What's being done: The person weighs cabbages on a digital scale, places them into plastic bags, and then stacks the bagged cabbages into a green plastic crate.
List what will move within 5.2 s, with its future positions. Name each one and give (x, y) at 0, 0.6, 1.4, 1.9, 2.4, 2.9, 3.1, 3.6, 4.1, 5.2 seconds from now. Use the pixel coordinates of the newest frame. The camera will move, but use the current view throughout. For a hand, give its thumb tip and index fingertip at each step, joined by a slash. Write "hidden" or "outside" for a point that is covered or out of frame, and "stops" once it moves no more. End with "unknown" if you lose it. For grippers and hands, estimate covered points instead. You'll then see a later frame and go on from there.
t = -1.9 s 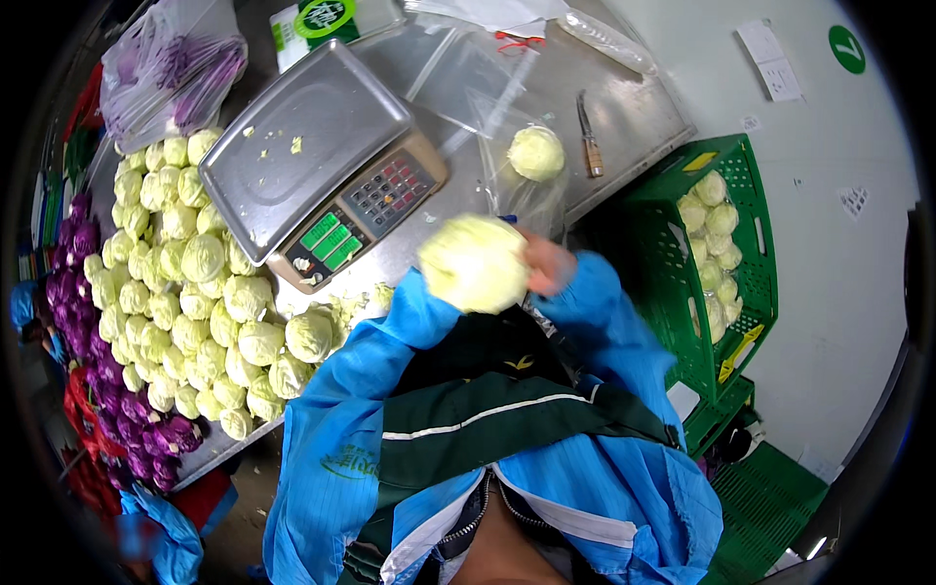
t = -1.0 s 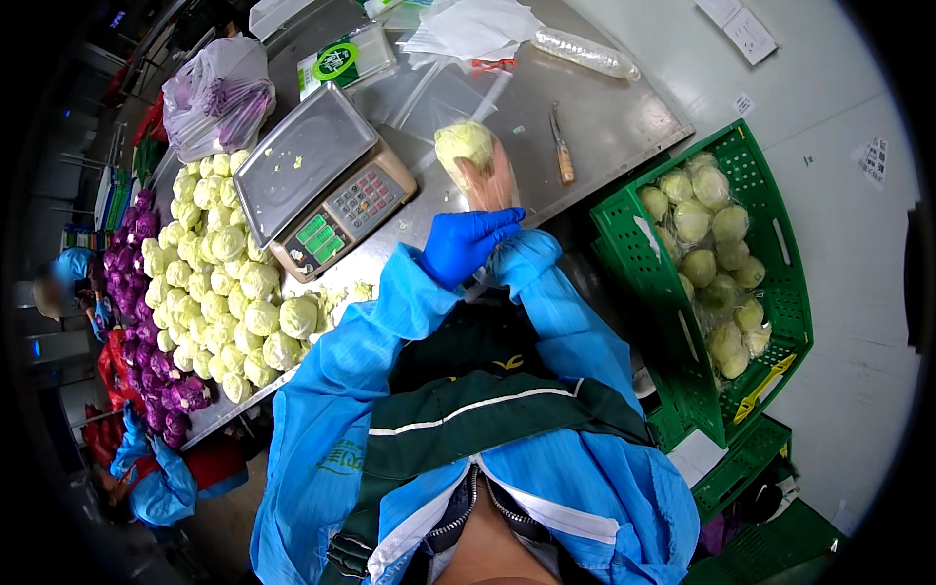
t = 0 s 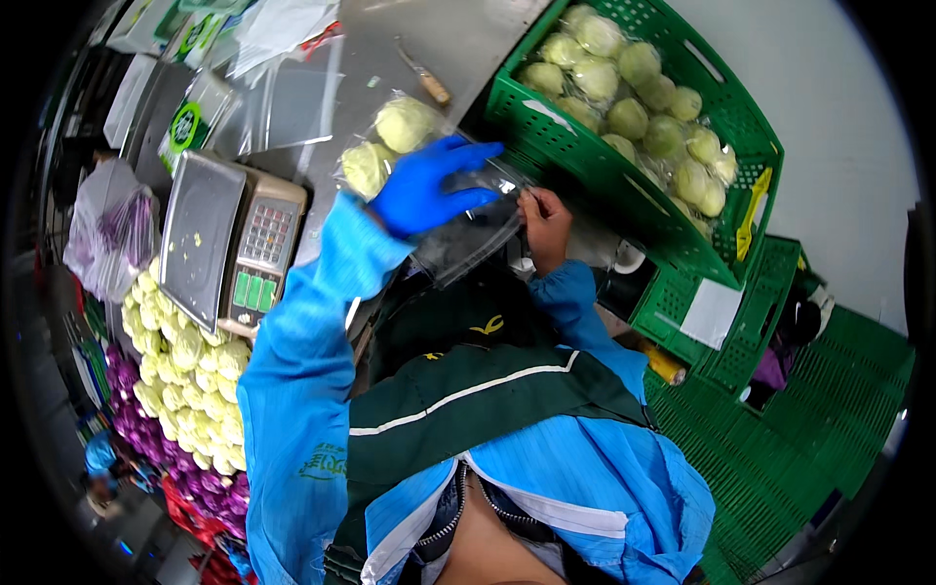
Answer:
pale green cabbage: (366, 168) (366, 168) (366, 168) (366, 168) (367, 176) (344, 194) (344, 196) (352, 190) (340, 202) hidden
pale green cabbage: (405, 124) (405, 124) (405, 124) (405, 124) (406, 136) (395, 166) (395, 169) (383, 176) (369, 188) hidden
clear plastic bag: (431, 197) (450, 204) (444, 180) (426, 188) (381, 171) (363, 181) (360, 183) (365, 178) (364, 190) hidden
left hand: (481, 194)/(494, 151) (519, 185)/(527, 176) (386, 220)/(392, 224) (357, 257)/(360, 250) (328, 201)/(337, 186) (326, 222)/(339, 218) (316, 223)/(307, 216) (366, 191)/(338, 162) (350, 213)/(320, 172) (465, 206)/(461, 195)
right hand: (522, 196)/(523, 191) (535, 186)/(541, 181) (542, 182)/(541, 194) (499, 156)/(493, 141) (435, 114)/(431, 107) (388, 133)/(400, 132) (383, 127)/(397, 129) (370, 136)/(371, 113) (363, 160)/(361, 140) (491, 104)/(485, 94)

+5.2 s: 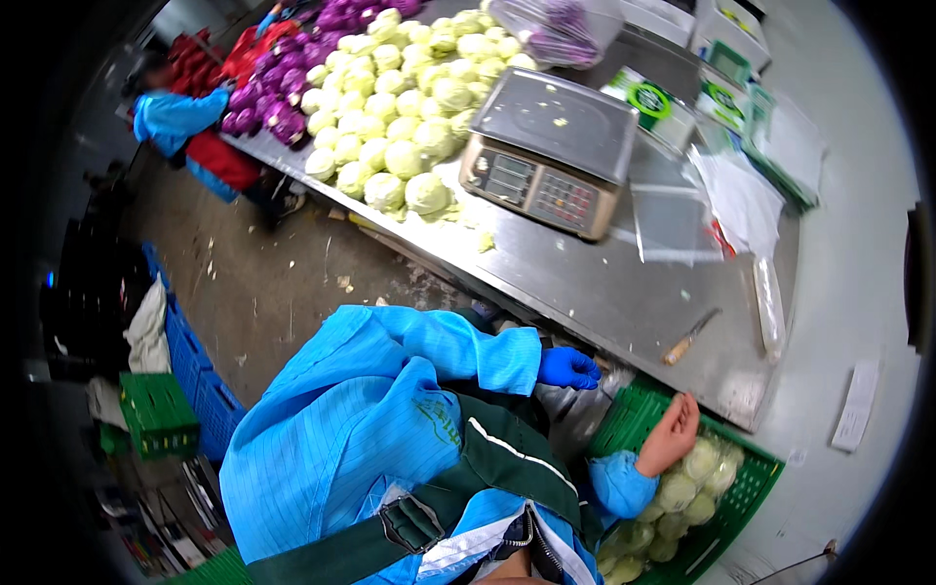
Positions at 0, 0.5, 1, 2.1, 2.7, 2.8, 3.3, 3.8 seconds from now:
leafy pale green cabbage: hidden hidden (362, 86) (368, 108) (420, 101) (429, 116) (451, 127) (450, 134)
left hand: (589, 386)/(594, 379) (476, 169)/(481, 161) (371, 94)/(358, 71) (382, 97)/(376, 85) (402, 106)/(404, 75) (404, 113)/(410, 91) (425, 140)/(432, 123) (436, 157)/(443, 116)
right hand: (678, 405)/(685, 397) (545, 252)/(549, 246) (458, 190)/(466, 187) (462, 214)/(468, 207) (434, 93)/(446, 95) (446, 107)/(449, 111) (451, 123)/(464, 113) (462, 124)/(467, 106)

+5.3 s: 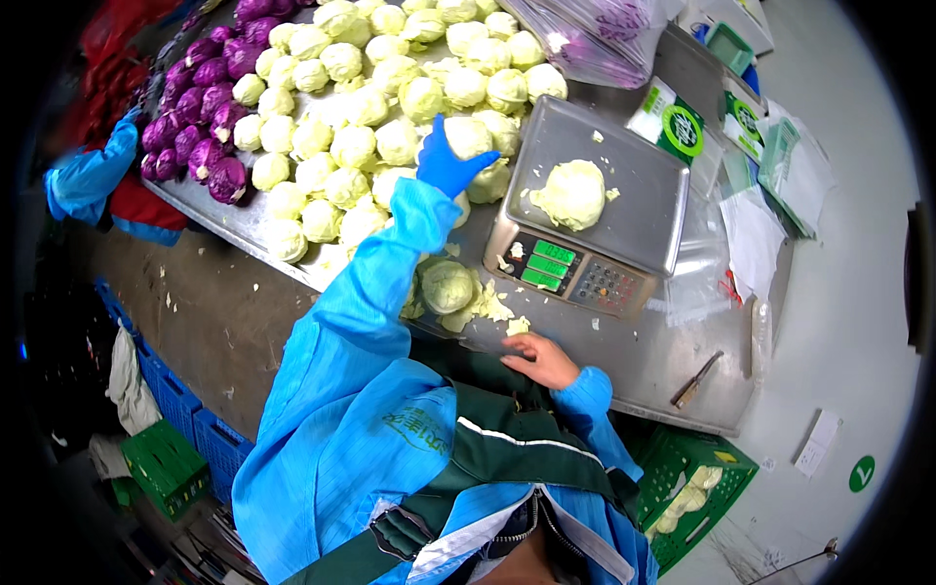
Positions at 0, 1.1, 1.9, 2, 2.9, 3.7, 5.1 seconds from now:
leafy pale green cabbage: (572, 195) (572, 195) (583, 187) (585, 195) (660, 424) (667, 397) (652, 362)
small pale green cabbage: (467, 140) (646, 195) stops
clear plastic bag: hidden (701, 289) (701, 289) (701, 289) (707, 297) (707, 286) (687, 347)
left hand: (491, 155)/(438, 114) (441, 190)/(435, 168) (592, 208)/(571, 161) (583, 194)/(584, 176) (670, 317)/(670, 295) (687, 296)/(688, 284) (644, 395)/(665, 343)
right hand: (506, 363)/(506, 346) (516, 378)/(511, 362) (519, 384)/(520, 361) (535, 383)/(534, 363) (669, 444)/(667, 410) (680, 421)/(672, 391) (672, 380)/(662, 354)

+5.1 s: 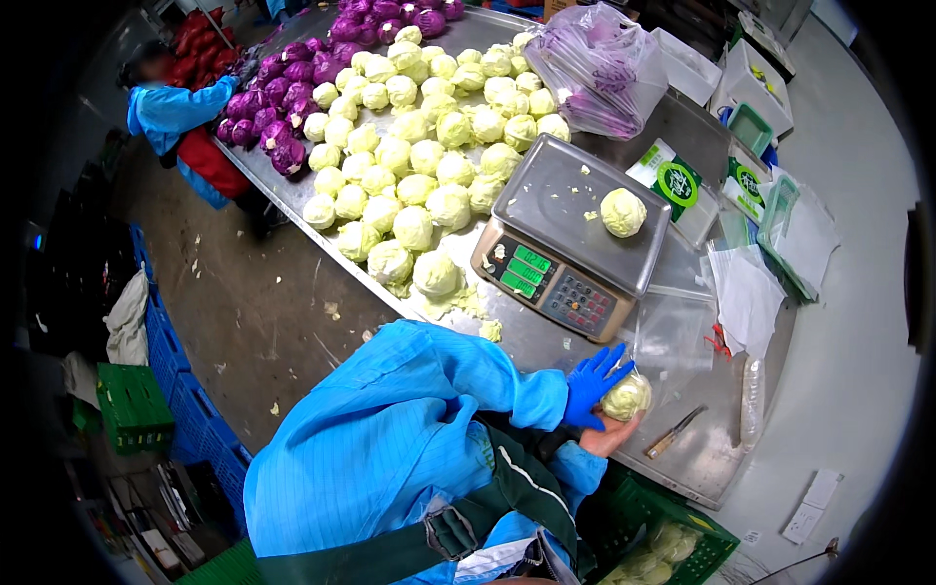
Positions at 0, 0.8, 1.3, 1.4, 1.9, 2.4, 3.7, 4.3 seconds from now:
small pale green cabbage: (623, 212) (623, 212) (623, 212) (623, 213) (638, 367) (619, 388) (601, 406) (601, 406)
clear plastic bag: (651, 358) (626, 385) (615, 369) (605, 374) (604, 390) (629, 383) (598, 445) (578, 477)
left hand: (608, 421)/(633, 364) (593, 404)/(611, 396) (595, 398)/(606, 389) (596, 395)/(605, 388) (598, 382)/(604, 382) (601, 422)/(614, 418) (507, 476)/(524, 486) (583, 503)/(592, 510)
right hand: (642, 412)/(636, 388) (617, 400)/(640, 396) (612, 242)/(646, 206) (611, 228)/(639, 192) (680, 358)/(644, 331) (632, 404)/(629, 382) (536, 482)/(554, 489) (560, 516)/(561, 515)

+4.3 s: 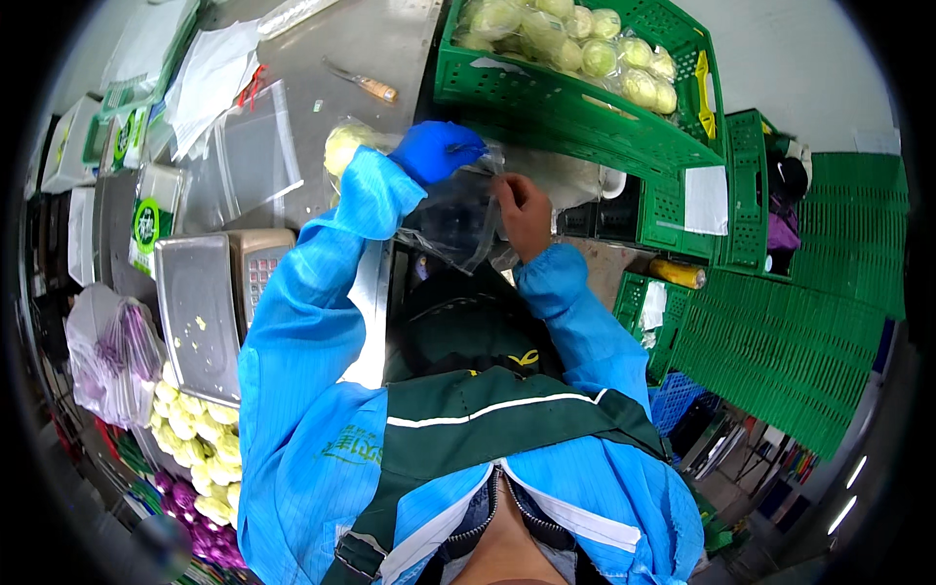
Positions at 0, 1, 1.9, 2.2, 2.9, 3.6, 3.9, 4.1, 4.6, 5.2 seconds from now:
leafy pale green cabbage: (351, 149) (351, 149) (351, 149) (351, 149) (376, 139) (379, 159) (371, 157) (373, 157) (359, 185) (473, 67)
small pale green cabbage: (352, 205) (352, 205) (352, 205) (352, 205) (342, 190) (339, 202) (333, 197) (340, 185) (344, 206) (417, 87)
clear plastic bag: (431, 202) (417, 188) (420, 189) (418, 187) (311, 155) (340, 177) (333, 173) (342, 163) (346, 186) (458, 57)
left hand: (473, 162)/(480, 143) (435, 166)/(440, 142) (399, 280)/(401, 273) (422, 250)/(387, 238) (354, 213)/(284, 210) (327, 233)/(336, 229) (308, 214)/(292, 217) (359, 180)/(310, 154) (370, 208)/(312, 187) (361, 72)/(414, 68)
right hand: (500, 184)/(499, 181) (569, 309)/(580, 309) (433, 133)/(429, 136) (433, 148)/(406, 138) (346, 85)/(342, 96) (368, 139)/(376, 133) (352, 113)/(366, 115) (366, 119)/(371, 115) (322, 169)/(333, 161) (520, 70)/(508, 18)

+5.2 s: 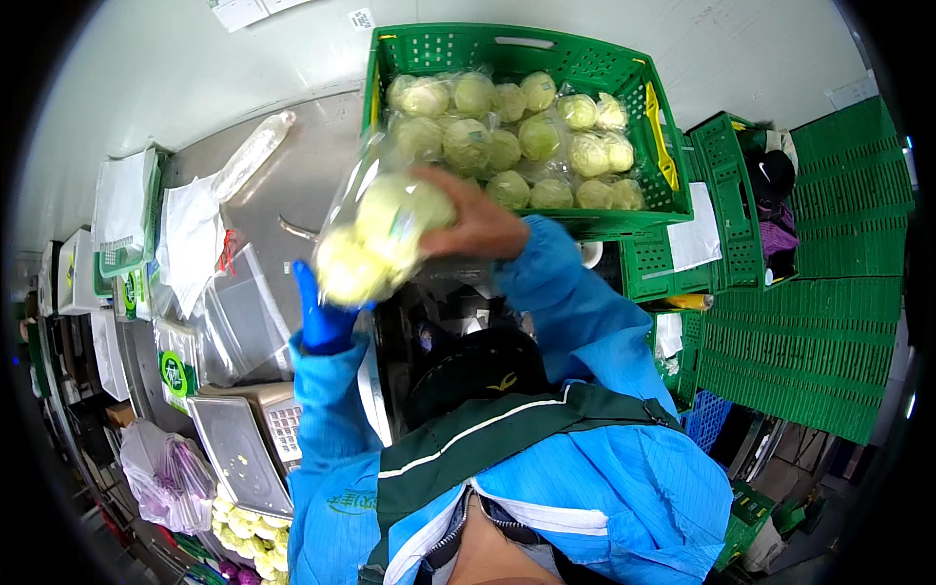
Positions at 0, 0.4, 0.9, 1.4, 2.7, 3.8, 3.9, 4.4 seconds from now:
leafy pale green cabbage: (404, 216) (495, 180) (492, 188) (480, 198) (591, 553) (662, 573) (662, 575) (663, 564)
small pale green cabbage: (352, 265) (449, 194) (447, 195) (432, 210) (593, 562) (677, 571) (678, 572) (678, 560)
clear plastic bag: (377, 231) (474, 186) (470, 190) (459, 204) (593, 556) (669, 572) (670, 573) (670, 562)
green plastic crate of bagged cabbages: (519, 139) (519, 139) (518, 140) (509, 147) (637, 495) (665, 556) stops
left hand: (301, 265)/(348, 239) (455, 216)/(426, 181) (361, 185)/(339, 173) (351, 122)/(353, 123) (724, 419)/(719, 408) (738, 531)/(738, 525) (738, 532)/(738, 527) (735, 523)/(735, 517)
right hand: (424, 252)/(409, 177) (509, 185)/(530, 194) (652, 151)/(670, 127) (654, 145)/(658, 140) outside outside stops

